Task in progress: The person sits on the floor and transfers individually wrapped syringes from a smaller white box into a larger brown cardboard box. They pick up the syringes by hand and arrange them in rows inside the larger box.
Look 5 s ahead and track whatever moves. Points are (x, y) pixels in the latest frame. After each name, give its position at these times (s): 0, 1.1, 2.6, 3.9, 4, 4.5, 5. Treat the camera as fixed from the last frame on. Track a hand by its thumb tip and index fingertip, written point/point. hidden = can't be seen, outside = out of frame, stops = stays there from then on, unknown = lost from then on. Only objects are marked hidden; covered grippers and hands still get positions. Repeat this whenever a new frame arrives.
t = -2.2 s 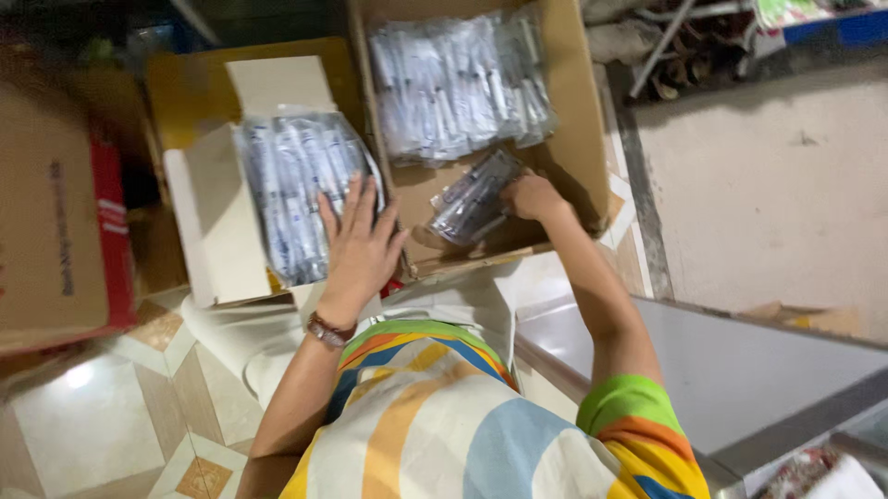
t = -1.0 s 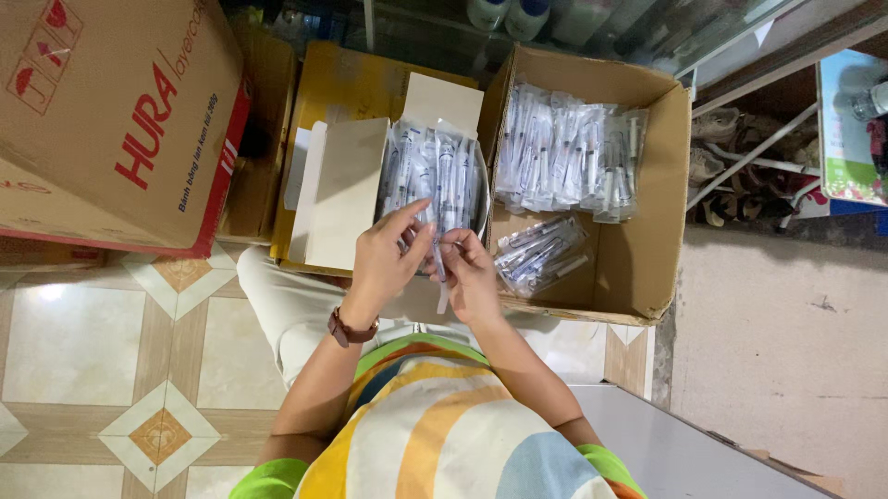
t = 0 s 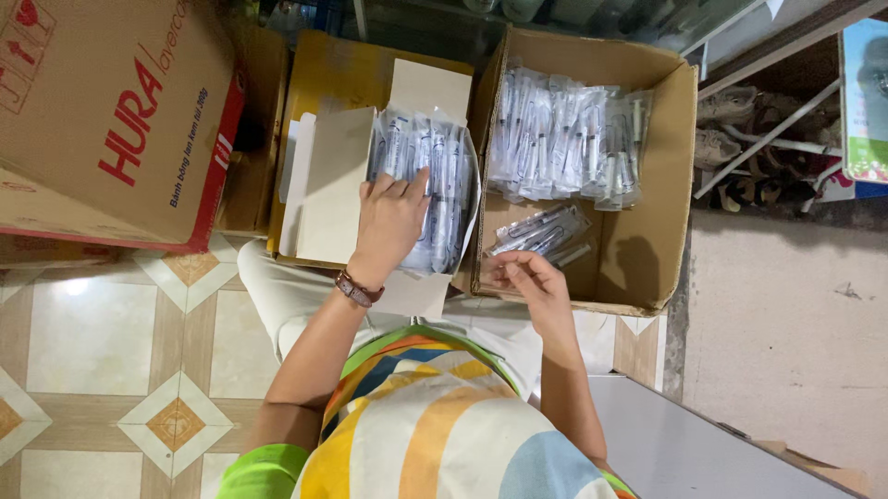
wrapped syringe: hidden (539, 238) (485, 200) (451, 192) (451, 191) (454, 197) hidden
left hand: (426, 203)/(425, 172) (473, 203)/(461, 153) (426, 207)/(435, 193) (446, 278)/(439, 278) (446, 280)/(437, 280) (447, 276)/(439, 280) (484, 238)/(460, 180)
right hand: (512, 266)/(500, 261) (562, 238)/(569, 232) (501, 174)/(499, 173) (457, 236)/(452, 224) (449, 229)/(447, 208) (450, 197)/(456, 169) (535, 209)/(536, 190)

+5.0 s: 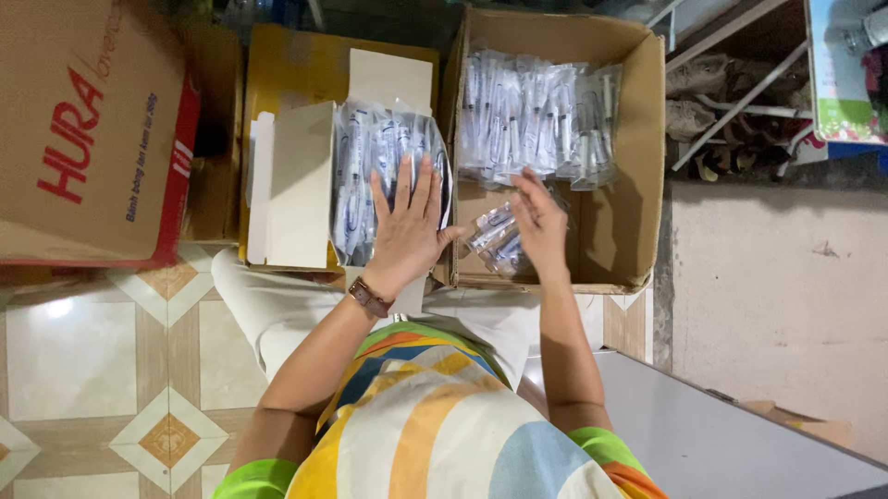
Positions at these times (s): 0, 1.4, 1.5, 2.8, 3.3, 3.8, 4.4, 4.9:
wrapped syringe: hidden (513, 227) (512, 228) (553, 194) (447, 179) (390, 184) (384, 185) (379, 183)
left hand: (462, 229)/(434, 172) (468, 237)/(464, 206) (468, 238)/(464, 208) (335, 144)/(337, 116) (316, 163)/(319, 146) (379, 186)/(374, 162) (396, 210)/(392, 173) (402, 202)/(392, 167)
right hand: (513, 196)/(512, 177) (523, 213)/(517, 206) (523, 213)/(515, 206) (539, 204)/(547, 193) (446, 177)/(447, 160) (400, 195)/(405, 174) (458, 230)/(456, 216) (461, 235)/(458, 219)

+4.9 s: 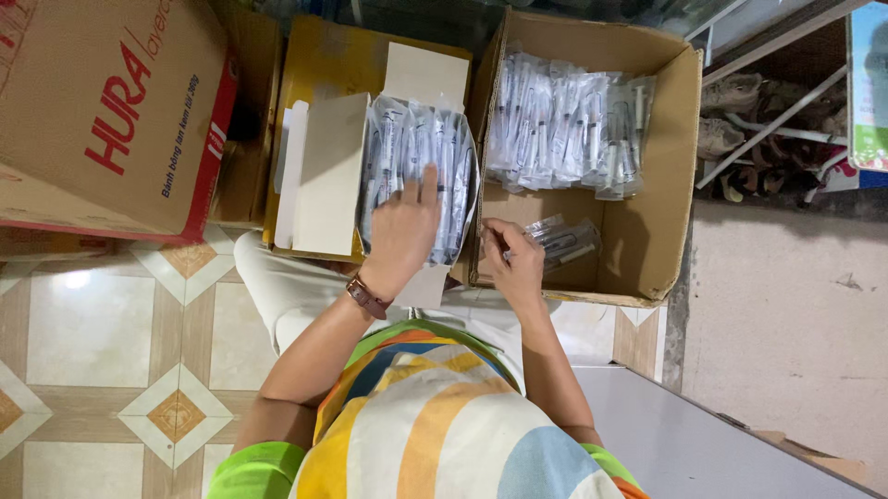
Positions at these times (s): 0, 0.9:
left hand: (435, 200)/(428, 165) (464, 195)/(448, 142)
right hand: (489, 238)/(488, 222) (585, 221)/(585, 212)

